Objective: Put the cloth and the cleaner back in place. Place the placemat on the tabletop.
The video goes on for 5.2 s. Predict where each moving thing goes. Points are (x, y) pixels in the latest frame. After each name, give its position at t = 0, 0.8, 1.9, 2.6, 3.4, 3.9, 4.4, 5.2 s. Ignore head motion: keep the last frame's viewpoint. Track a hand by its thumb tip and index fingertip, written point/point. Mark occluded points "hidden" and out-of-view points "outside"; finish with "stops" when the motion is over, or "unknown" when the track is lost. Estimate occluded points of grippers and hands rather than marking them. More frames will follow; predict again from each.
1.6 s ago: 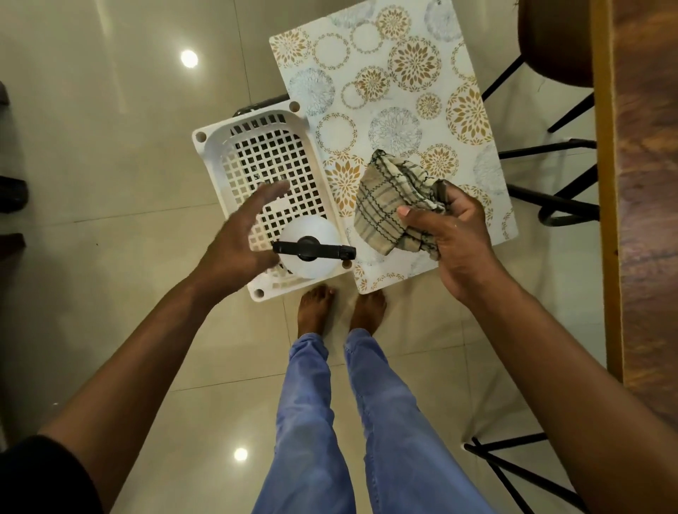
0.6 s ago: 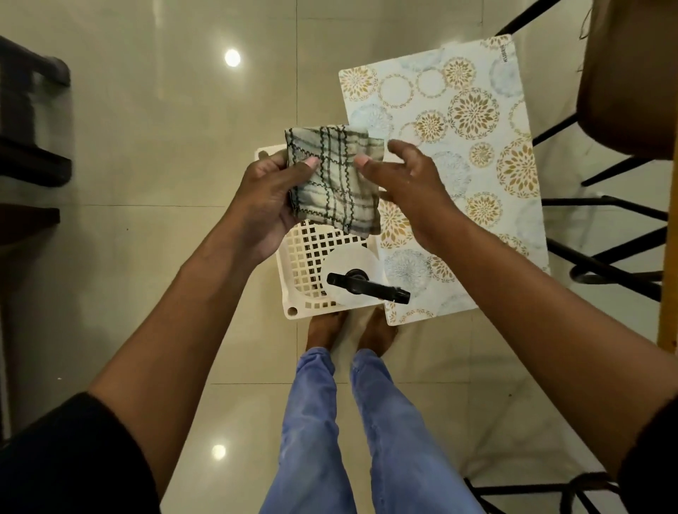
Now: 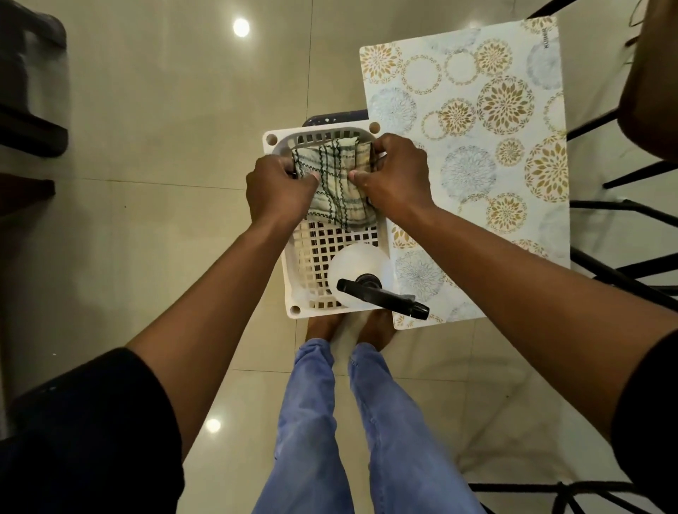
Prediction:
white floral placemat: (469, 172) (469, 172) (469, 172) (470, 179) (496, 189) (488, 109) outside hidden
left hand: (315, 172)/(307, 182) (318, 197)/(320, 169) (449, 382)/(460, 388) (413, 302)/(400, 299) (462, 320)/(462, 311) (527, 280)/(518, 250) unknown
right hand: (350, 172)/(364, 156) (344, 201)/(342, 179) (471, 328)/(476, 319) (465, 312)/(462, 302) (481, 324)/(489, 306) (502, 340)/(505, 306) unknown

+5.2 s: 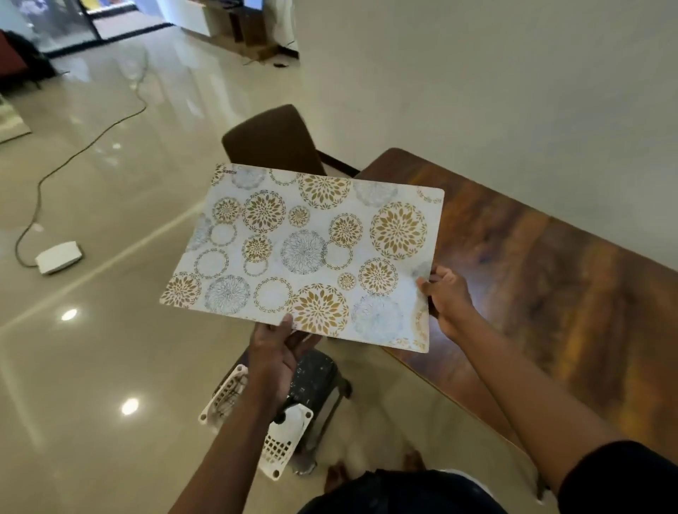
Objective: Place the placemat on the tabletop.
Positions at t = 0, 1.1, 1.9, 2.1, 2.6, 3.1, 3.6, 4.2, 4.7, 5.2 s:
white floral placemat: (304, 253) (592, 332) (641, 337) (649, 332) (663, 355) outside outside outside outside outside
white floral placemat: hidden hidden hidden (580, 264) (559, 294) (570, 332) (593, 336) (626, 367) (633, 372) (634, 372)
left hand: (291, 320)/(294, 311) (527, 332)/(537, 329) (566, 301)/(566, 291) (556, 300)/(559, 289) (541, 291)/(548, 286) (516, 288)/(521, 284) (541, 297)/(547, 287) (566, 324)/(569, 319) (575, 328)/(571, 320) (575, 332)/(573, 323)
right hand: (419, 281)/(415, 270) outside outside outside outside outside outside outside outside outside

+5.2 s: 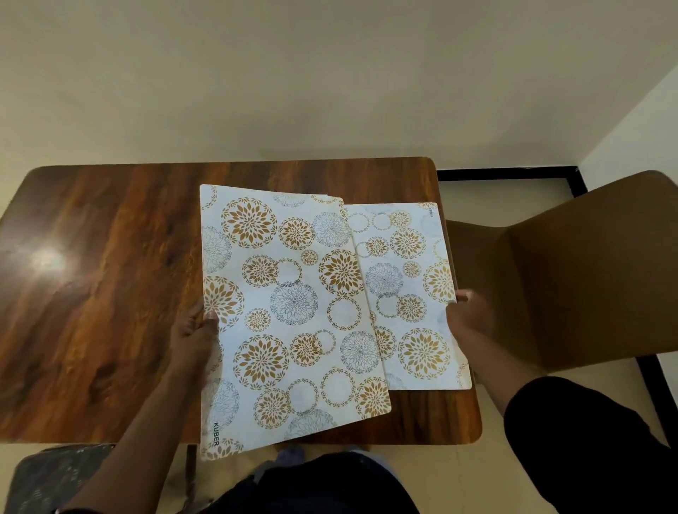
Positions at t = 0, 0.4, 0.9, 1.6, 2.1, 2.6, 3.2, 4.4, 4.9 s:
white floral placemat: (388, 287) (388, 286) (387, 285) (386, 285) (235, 230) stops
white floral placemat: (293, 307) (292, 310) (292, 309) (285, 312) (291, 309) (276, 308) (188, 287) (21, 284) (2, 286)
left hand: (212, 316)/(218, 302) (211, 318)/(219, 307) (213, 317)/(218, 305) (204, 324)/(211, 313) (212, 328)/(222, 313) (197, 320)/(204, 304) (76, 327)/(92, 317) outside/(5, 388) outside
right hand: (454, 302)/(455, 295) (453, 302)/(454, 296) (451, 302)/(454, 295) (455, 303)/(457, 296) (372, 284)/(372, 287) (341, 295)/(334, 280) (265, 302)/(256, 277) (100, 277)/(99, 258) (65, 287)/(74, 272)

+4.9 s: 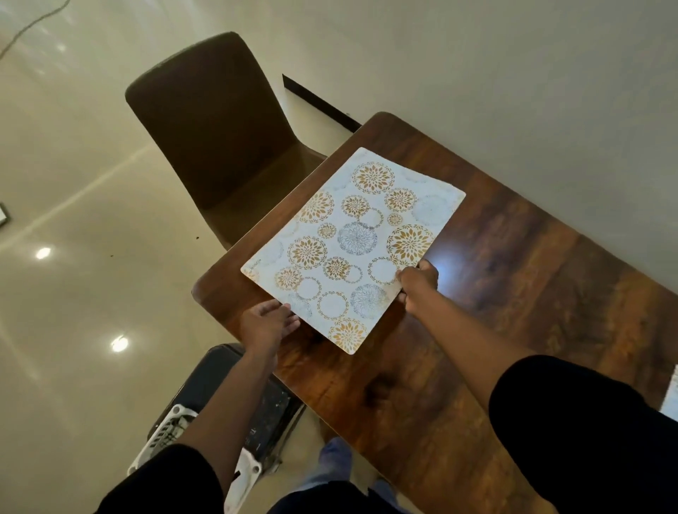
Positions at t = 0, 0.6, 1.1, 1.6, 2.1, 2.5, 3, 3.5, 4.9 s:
white floral placemat: (356, 240) (344, 233) stops
left hand: (287, 305)/(279, 304) (346, 335)/(294, 280) (347, 343)/(300, 284) (345, 340)/(299, 285) (345, 344)/(299, 287) (345, 343)/(299, 285) (346, 340)/(301, 285) (345, 344)/(312, 286) (345, 340)/(308, 286)
right hand: (400, 276)/(405, 261) (389, 267)/(417, 242) (395, 269)/(402, 266) (394, 273)/(399, 270) (394, 273)/(399, 271) (392, 272)/(399, 270) (412, 261)/(425, 249) (390, 266)/(414, 235) (397, 250)/(414, 239)

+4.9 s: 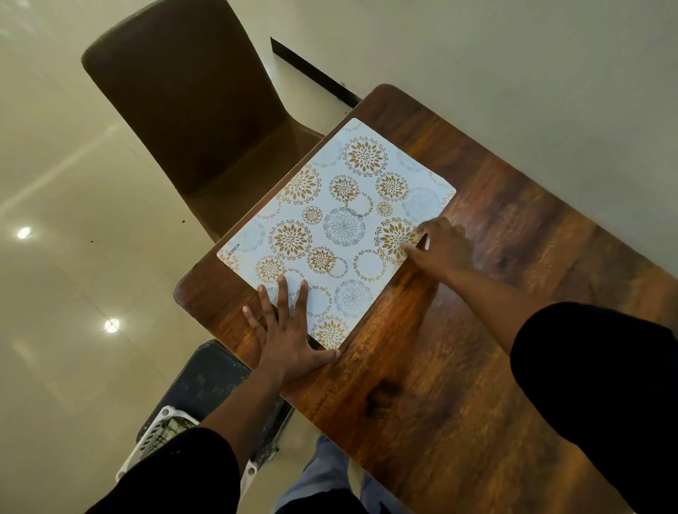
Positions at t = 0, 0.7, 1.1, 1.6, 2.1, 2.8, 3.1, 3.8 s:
left hand: (346, 348)/(303, 286) (345, 350)/(303, 285) (344, 350)/(303, 284) (346, 353)/(305, 285) (345, 355)/(304, 286) (347, 356)/(304, 283) (331, 316)/(309, 281) (455, 336)/(458, 303)
right hand: (402, 245)/(420, 231) (409, 228)/(442, 176) (409, 228)/(436, 170) (412, 228)/(435, 174) (412, 229)/(436, 179) (389, 317)/(386, 282) (393, 327)/(395, 297) (534, 341)/(542, 328)

